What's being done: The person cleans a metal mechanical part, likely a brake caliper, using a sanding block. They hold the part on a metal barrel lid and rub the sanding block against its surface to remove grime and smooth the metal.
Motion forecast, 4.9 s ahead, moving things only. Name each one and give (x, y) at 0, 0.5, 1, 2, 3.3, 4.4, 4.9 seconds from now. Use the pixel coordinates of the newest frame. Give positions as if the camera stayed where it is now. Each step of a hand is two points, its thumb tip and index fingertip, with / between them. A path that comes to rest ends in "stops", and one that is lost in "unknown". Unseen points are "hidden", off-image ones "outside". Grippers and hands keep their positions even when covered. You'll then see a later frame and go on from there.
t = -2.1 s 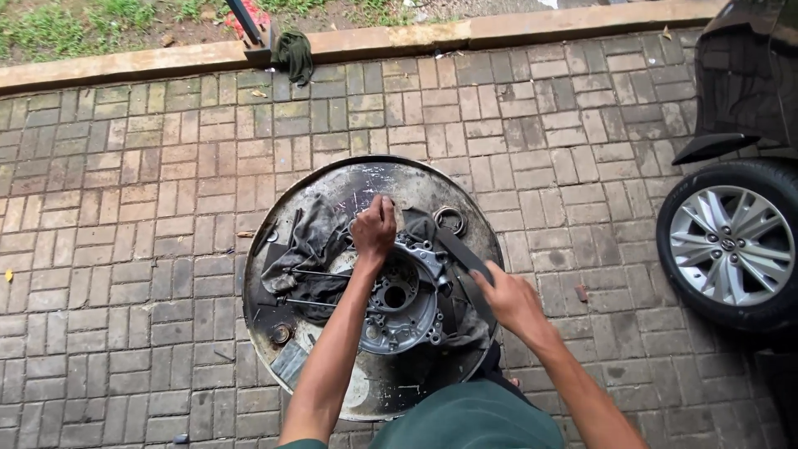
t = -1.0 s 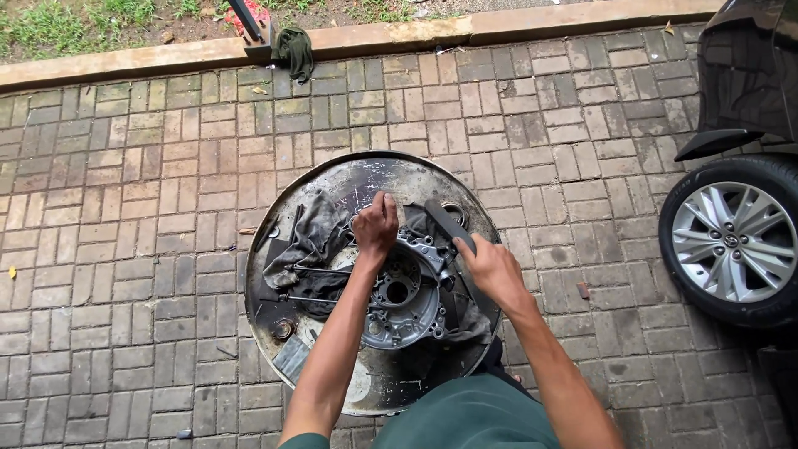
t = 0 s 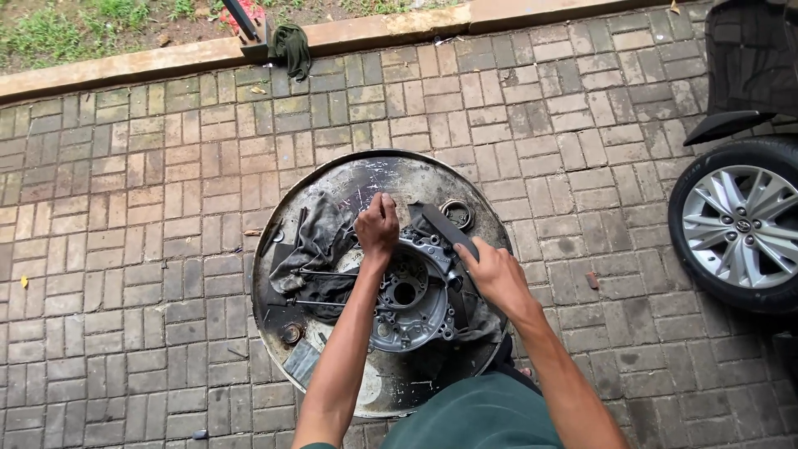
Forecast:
black scrub brush: (449, 232) (472, 237) (460, 251) (400, 237) (461, 239) (476, 253) (477, 242)
left hand: (388, 198)/(390, 212) (361, 197)/(379, 203) (365, 257)/(358, 241) (387, 264)/(370, 240) (401, 273)/(365, 246) (417, 277)/(367, 245) (417, 279)/(366, 246)
right hand: (454, 249)/(470, 261) (475, 255)/(488, 258) (458, 279)/(466, 271) (410, 259)/(426, 249) (472, 252)/(480, 251) (497, 267)/(501, 274) (500, 255)/(506, 268)

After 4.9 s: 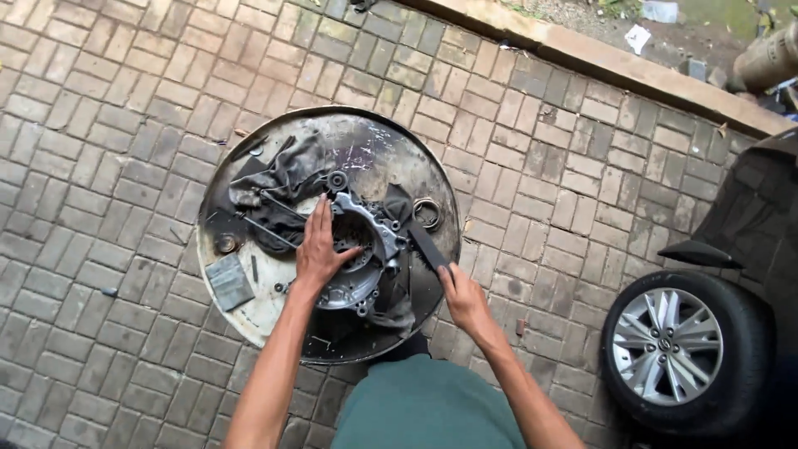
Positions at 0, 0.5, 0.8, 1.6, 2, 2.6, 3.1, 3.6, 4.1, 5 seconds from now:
black scrub brush: (428, 247) (438, 235) (419, 251) (421, 237) (397, 228) (404, 227) (423, 243) (422, 238) (416, 228) (395, 209)
right hand: (439, 268)/(442, 281) (449, 255)/(454, 272) (431, 282)/(428, 251) (431, 267)/(425, 234) (409, 257)/(400, 223) (418, 266)/(411, 230) (432, 275)/(428, 243) (433, 267)/(427, 233) (424, 261)/(420, 224) (409, 237)/(401, 204)

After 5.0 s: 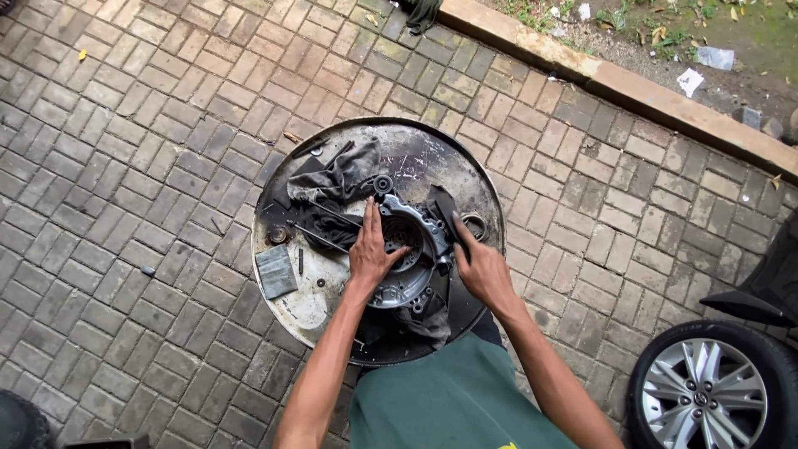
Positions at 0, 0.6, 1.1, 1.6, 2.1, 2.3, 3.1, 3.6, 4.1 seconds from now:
black scrub brush: (449, 220) (471, 235) (449, 210) (462, 224) (477, 240) (459, 217) (449, 210) (447, 209) (461, 223)
right hand: (459, 248)/(456, 215) (477, 267)/(473, 231) (453, 236)/(451, 206) (467, 252)/(466, 222) (481, 273)/(479, 238) (464, 248)/(460, 214) (456, 239)/(449, 205) (456, 239)/(450, 207) (464, 252)/(462, 220)

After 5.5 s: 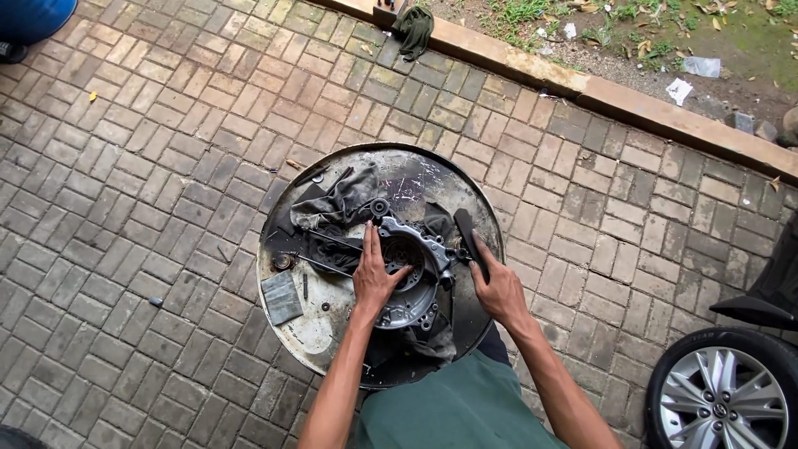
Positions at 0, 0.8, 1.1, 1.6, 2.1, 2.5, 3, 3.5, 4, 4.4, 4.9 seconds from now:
black scrub brush: (469, 237) (470, 267) (456, 240) (464, 254) (473, 261) (474, 260) (479, 265) (465, 257) (478, 261) (473, 226) (452, 302)
left hand: (411, 270)/(377, 226) (411, 270)/(377, 226) (411, 268)/(377, 225) (410, 269)/(377, 226) (409, 269)/(376, 226) (410, 268)/(376, 227) (410, 270)/(376, 227) (409, 269)/(376, 228) (409, 268)/(376, 225) (408, 267)/(375, 225) (410, 367)/(403, 343)
right hand: (471, 267)/(470, 233) (475, 301)/(472, 264) (462, 268)/(458, 234) (471, 284)/(470, 251) (480, 292)/(480, 260) (482, 294)/(479, 260) (486, 298)/(482, 265) (472, 292)/(468, 255) (479, 294)/(478, 257) (470, 253)/(470, 226) (446, 338)/(464, 296)

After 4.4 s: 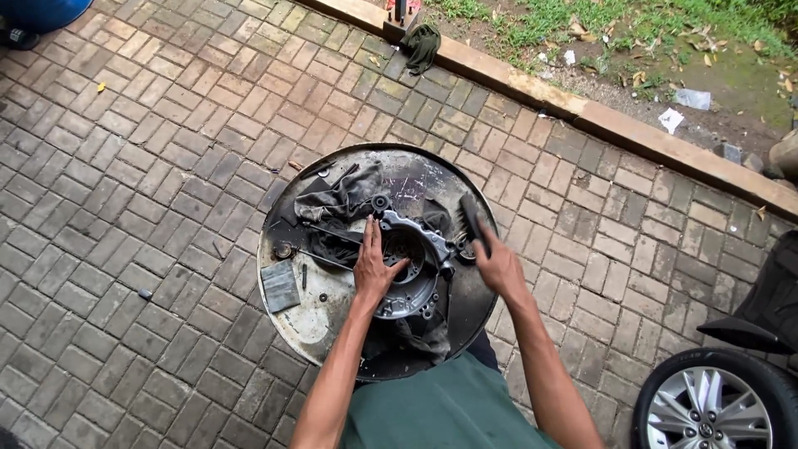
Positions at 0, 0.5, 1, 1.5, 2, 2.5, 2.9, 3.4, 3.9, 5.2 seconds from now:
black scrub brush: (474, 222) (449, 299) (446, 286) stops
small dirty grey rag: (429, 338) (429, 338) (444, 348) (487, 264) (465, 241) (466, 247) (507, 256) (471, 250) (470, 249) (456, 259)
left hand: (407, 262)/(378, 219) (404, 360)/(399, 337) (437, 325)/(437, 335) (415, 283)/(422, 274) (393, 271)/(374, 253) (394, 272)/(380, 258) stops
right hand: (469, 247)/(470, 222) (442, 333)/(461, 294) (458, 331)/(439, 314) (485, 255)/(487, 251) (455, 231)/(465, 243) (459, 235)/(459, 244) (496, 245)/(502, 252) (470, 263)/(464, 261) (473, 264)/(467, 260) (461, 270)/(449, 258)

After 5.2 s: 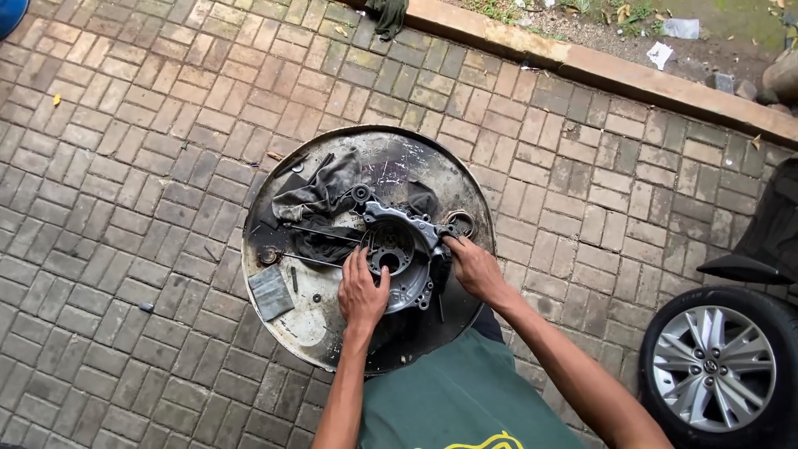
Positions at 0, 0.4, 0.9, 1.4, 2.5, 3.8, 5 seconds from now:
small dirty grey rag: (446, 243) (443, 245) (447, 252) (450, 266) (429, 319) stops
left hand: (385, 270)/(368, 251) (382, 271)/(360, 245) (384, 272)/(360, 245) (384, 273)/(360, 245) (378, 279)/(358, 258) (348, 334)/(353, 326) (417, 327)/(407, 320)
right hand: (453, 254)/(440, 242) (452, 267)/(439, 241) (451, 271)/(441, 237) (451, 270)/(446, 255) (447, 294)/(445, 292) (439, 290)/(445, 290) (495, 277)/(487, 277)

